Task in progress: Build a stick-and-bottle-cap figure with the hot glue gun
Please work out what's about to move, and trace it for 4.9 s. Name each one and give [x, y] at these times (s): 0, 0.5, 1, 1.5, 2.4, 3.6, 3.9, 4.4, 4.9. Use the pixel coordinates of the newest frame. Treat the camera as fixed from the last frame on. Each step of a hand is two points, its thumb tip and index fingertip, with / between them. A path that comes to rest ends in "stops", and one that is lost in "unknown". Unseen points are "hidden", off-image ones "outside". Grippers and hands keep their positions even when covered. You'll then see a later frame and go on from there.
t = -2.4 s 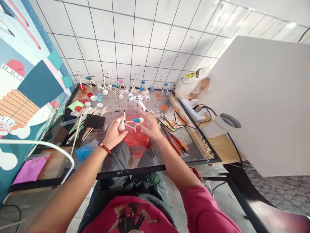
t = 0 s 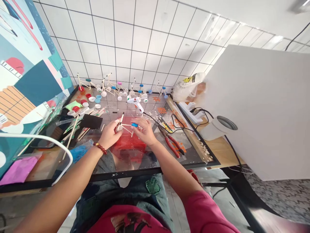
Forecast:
left hand: [122, 130]/[123, 120] [121, 130]/[122, 119] [121, 130]/[122, 120] [121, 130]/[121, 119] [123, 131]/[121, 118] [126, 137]/[125, 123] [127, 137]/[125, 124] [125, 135]/[124, 122] [124, 133]/[123, 122]
right hand: [131, 127]/[130, 122] [132, 131]/[130, 123] [133, 131]/[130, 123] [135, 130]/[133, 122] [134, 132]/[135, 116] [134, 127]/[134, 123] [134, 127]/[133, 123] [134, 129]/[134, 118] [135, 129]/[134, 124]

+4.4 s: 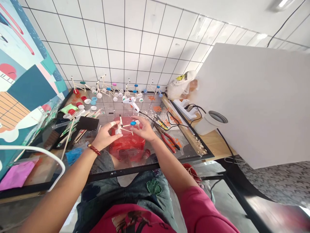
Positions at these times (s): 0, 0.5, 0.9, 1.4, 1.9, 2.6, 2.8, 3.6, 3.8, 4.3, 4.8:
right hand: [130, 128]/[130, 118] [130, 128]/[130, 124] stops

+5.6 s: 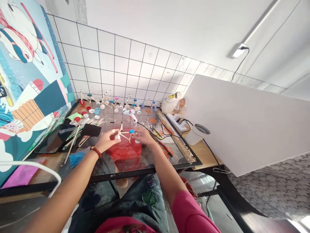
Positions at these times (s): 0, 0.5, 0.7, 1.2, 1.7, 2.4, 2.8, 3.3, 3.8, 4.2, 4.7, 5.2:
stick-and-bottle-cap bicycle figure: [127, 135] [129, 130] [126, 132] [126, 136] [129, 137] [152, 113] [158, 108] [153, 110] [150, 100] [156, 116] [153, 106] [152, 109]
left hand: [121, 141]/[121, 130] [120, 136]/[116, 124] [122, 139]/[120, 129] [122, 142]/[120, 130] [123, 144]/[123, 135] [152, 119]/[149, 114] [158, 112]/[155, 109] [150, 116]/[150, 113] [144, 106]/[143, 102] [155, 109]/[153, 104] [150, 102]/[149, 99] [151, 107]/[149, 104]
right hand: [131, 137]/[130, 133] [133, 131]/[132, 129] [131, 133]/[130, 130] [147, 151]/[145, 144] [148, 153]/[146, 150] [147, 156]/[145, 152] [151, 154]/[149, 150] [159, 118]/[161, 113] [144, 164]/[144, 166] [150, 167]/[150, 170] unknown

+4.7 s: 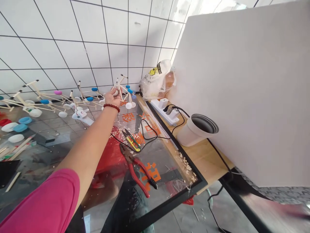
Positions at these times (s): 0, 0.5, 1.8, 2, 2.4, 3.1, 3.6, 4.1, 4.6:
stick-and-bottle-cap bicycle figure: [124, 95] [125, 100] [125, 99] [126, 100] [125, 103] stops
left hand: [116, 90]/[113, 85] [120, 98]/[114, 93] [119, 96]/[120, 95] [123, 95]/[121, 92] [131, 163]/[133, 140] outside outside [16, 183]/[37, 173] outside

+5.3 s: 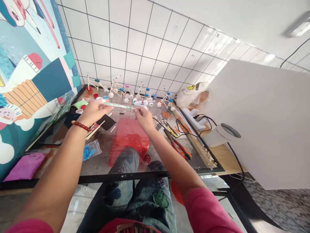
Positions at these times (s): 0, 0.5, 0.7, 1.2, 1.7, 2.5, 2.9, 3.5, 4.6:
long wooden stick: [127, 107] [129, 126] [129, 127] [128, 129] [128, 129] [134, 120] stops
clear printed chopstick wrapper: [112, 105] [69, 98] [66, 106] hidden hidden hidden hidden hidden hidden
left hand: [113, 109]/[112, 106] [77, 102]/[55, 95] [69, 108]/[47, 98] [104, 127]/[101, 130] [108, 127]/[106, 127] [103, 156]/[98, 154] [102, 136]/[103, 136] [116, 134]/[117, 135] [106, 129]/[104, 126]
right hand: [134, 111]/[132, 113] [127, 126]/[125, 123] [128, 129]/[125, 127] [127, 130]/[123, 130] [126, 130]/[123, 130] [131, 123]/[132, 127] stops

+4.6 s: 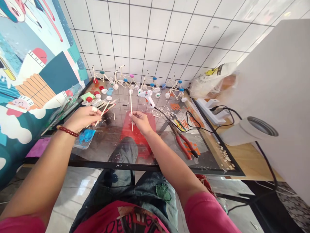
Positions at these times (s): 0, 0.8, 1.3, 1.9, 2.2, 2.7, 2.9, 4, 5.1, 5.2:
long wooden stick: [132, 113] [135, 119] stops
medium wooden stick: [102, 113] [139, 111] [139, 112] [139, 114] [138, 114] [140, 113] stops
short wooden stick piece: [114, 116] [117, 117] [118, 117] [134, 123] [134, 125] [135, 123] stops
left hand: [103, 120]/[103, 117] [127, 117]/[118, 123] [115, 119]/[114, 121] [136, 123]/[132, 124] [137, 124]/[136, 124] [138, 125]/[135, 126] [138, 125]/[136, 127] [138, 123]/[135, 124] [138, 124]/[136, 125] [137, 122]/[135, 122]
right hand: [128, 114]/[130, 117] [138, 105]/[137, 112] unknown

